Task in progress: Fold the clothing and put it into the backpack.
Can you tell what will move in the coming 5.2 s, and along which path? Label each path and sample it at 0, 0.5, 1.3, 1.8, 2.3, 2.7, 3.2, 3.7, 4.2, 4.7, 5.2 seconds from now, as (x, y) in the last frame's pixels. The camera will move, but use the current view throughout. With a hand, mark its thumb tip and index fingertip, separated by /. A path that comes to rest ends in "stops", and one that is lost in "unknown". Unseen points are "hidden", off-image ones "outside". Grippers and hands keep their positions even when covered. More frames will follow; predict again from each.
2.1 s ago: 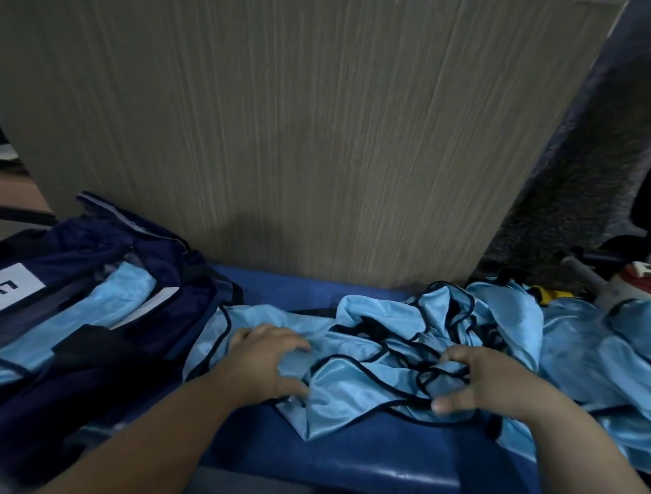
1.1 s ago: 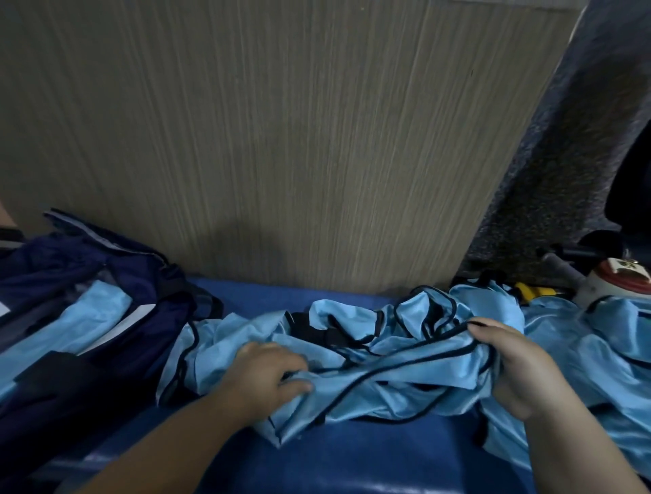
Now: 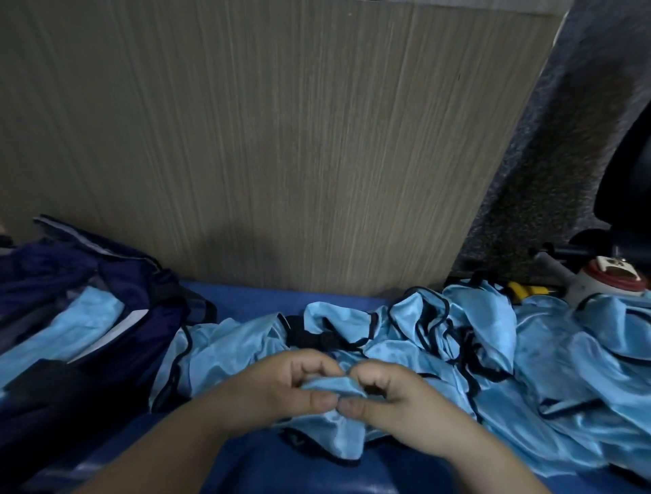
light blue sports vest with black trim: (325, 387) (348, 376) (338, 374) (298, 396) (271, 357) (289, 360) (324, 383) (317, 383) (313, 400) (311, 380) (289, 380)
left hand: (343, 396)/(351, 387) (271, 320)/(228, 342) (337, 384)/(330, 354) (309, 327)/(315, 313) (161, 259)/(146, 239) (211, 272)/(194, 242) (363, 407)/(368, 362) (329, 344)/(327, 356) (337, 353)/(330, 353) (264, 337)/(281, 288) (234, 250)/(231, 255)
right hand: (334, 407)/(352, 410) (497, 325)/(500, 321) (402, 320)/(393, 321) (341, 381)/(355, 338) (410, 354)/(402, 348) (425, 344)/(423, 334) (366, 361)/(360, 339) (352, 350)/(370, 359) (351, 364)/(337, 367) (434, 312)/(419, 308) (413, 242)/(424, 264)

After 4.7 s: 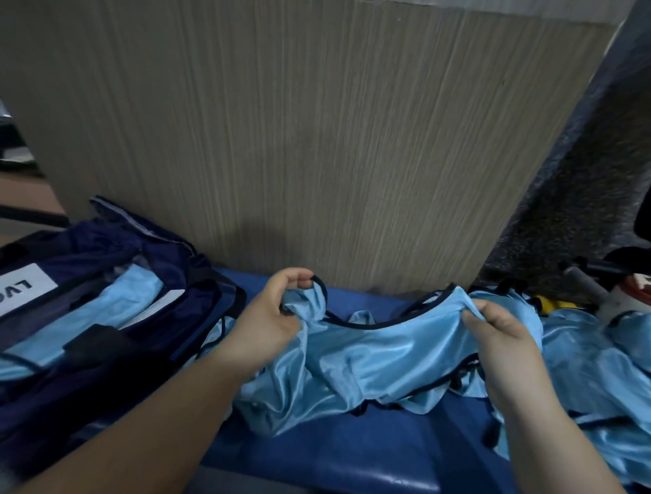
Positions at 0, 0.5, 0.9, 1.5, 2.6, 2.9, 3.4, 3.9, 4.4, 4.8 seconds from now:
light blue sports vest with black trim: (336, 367) (318, 362) (317, 274) (385, 226) (323, 254) (309, 264) (348, 278) (369, 299) (339, 277) (281, 256)
left hand: (293, 322)/(313, 277) (274, 236)/(271, 241) (196, 84)/(190, 128) outside outside unknown
right hand: (461, 313)/(447, 307) (448, 241)/(458, 263) (592, 62)/(572, 75) unknown

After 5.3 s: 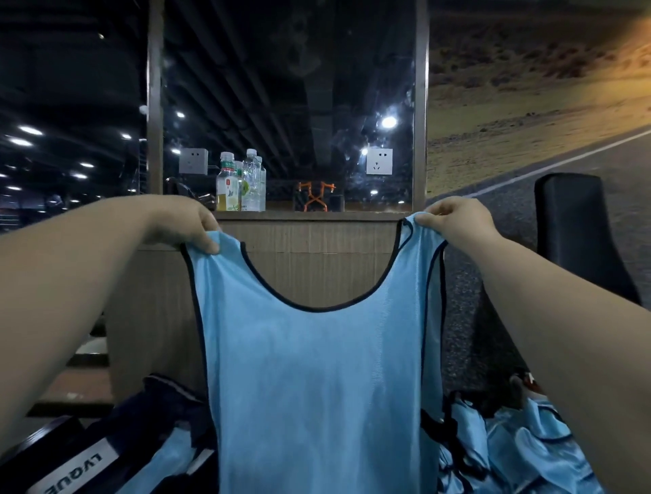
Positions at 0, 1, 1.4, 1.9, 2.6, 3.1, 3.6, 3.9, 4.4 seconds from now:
light blue sports vest with black trim: (323, 397) (338, 417) (334, 410) (330, 398) (343, 401) (326, 398) (319, 389) (328, 391) (313, 396)
left hand: (217, 252)/(220, 252) (239, 273)/(235, 271) (236, 277)/(221, 285) (237, 232)/(235, 243) (261, 244)/(259, 241) (309, 243)/(317, 238) (315, 215)/(306, 218) (341, 260)/(324, 221) (282, 213)/(287, 208)
right hand: (414, 214)/(422, 219) (398, 263)/(418, 249) (413, 267)/(432, 251) (410, 238)/(426, 241) (396, 227)/(411, 237) (329, 247)/(327, 250) (325, 228)/(333, 233) (328, 214)/(320, 218) (356, 236)/(347, 224)

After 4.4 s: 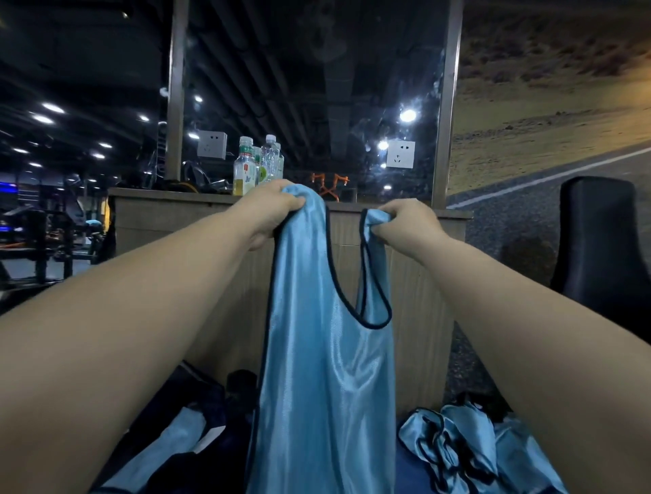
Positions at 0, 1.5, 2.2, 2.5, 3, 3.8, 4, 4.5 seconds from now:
left hand: (303, 200)/(309, 194) (302, 227)/(300, 236) (328, 249)/(347, 240) (325, 240)/(336, 236) (340, 257)/(328, 224) (346, 295)/(327, 266) (328, 305)/(320, 277) (329, 323)/(334, 328)
right hand: (379, 228)/(369, 215) (366, 220)/(364, 212) (340, 223)/(337, 225) (339, 252)/(329, 220) (339, 236)/(341, 235) (336, 230)/(352, 236) (351, 225)/(365, 234) (381, 237)/(383, 238)

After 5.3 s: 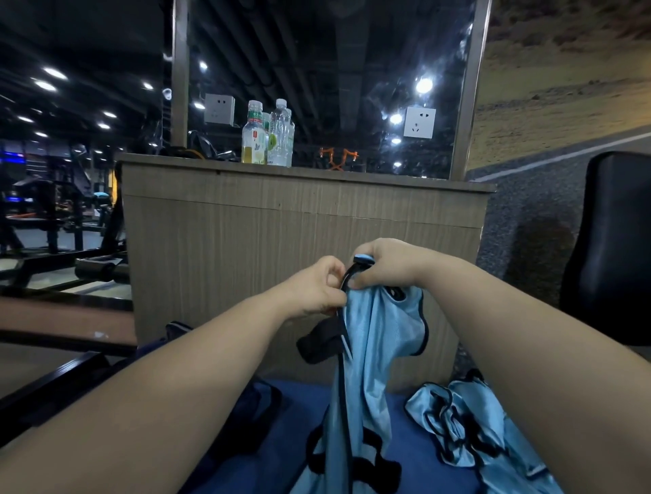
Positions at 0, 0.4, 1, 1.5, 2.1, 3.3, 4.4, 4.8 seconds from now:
light blue sports vest with black trim: (361, 377) (353, 378) (350, 371) (358, 366) (343, 350) (361, 374) (373, 375) (353, 401)
left hand: (340, 304)/(345, 283) (352, 320)/(358, 308) (370, 332)/(350, 279) (355, 320)/(341, 283) (330, 317)/(324, 317) (364, 357)/(356, 327) (296, 349)/(309, 345) (289, 340)/(287, 351)
right hand: (347, 285)/(353, 280) (347, 279)/(354, 267) (363, 251)/(395, 250) (373, 246)/(397, 248) (413, 275)/(436, 272) (347, 298)/(380, 305) (377, 311)/(401, 323) (359, 350)/(385, 351)

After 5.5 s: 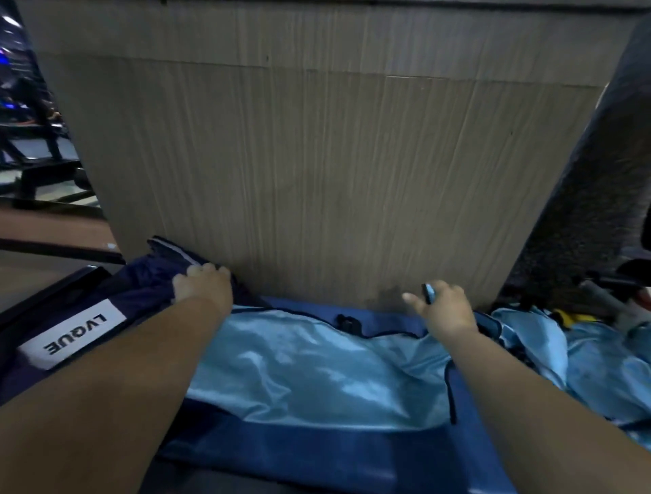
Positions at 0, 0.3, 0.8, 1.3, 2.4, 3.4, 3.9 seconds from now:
light blue sports vest with black trim: (320, 372) (317, 383) (323, 369) (321, 374) (296, 358) (298, 376) (293, 373)
left hand: (222, 289)/(222, 277) (359, 347)/(360, 336) (409, 445)/(408, 377) (435, 410)/(423, 365) (345, 311)/(363, 340) (379, 374)/(377, 350) (385, 389)/(377, 351)
right hand: (404, 292)/(428, 286) (453, 365)/(466, 347) (488, 338)/(491, 344) (484, 341)/(489, 346) (360, 350)/(359, 331) (395, 433)/(384, 367) (391, 430)/(393, 366)

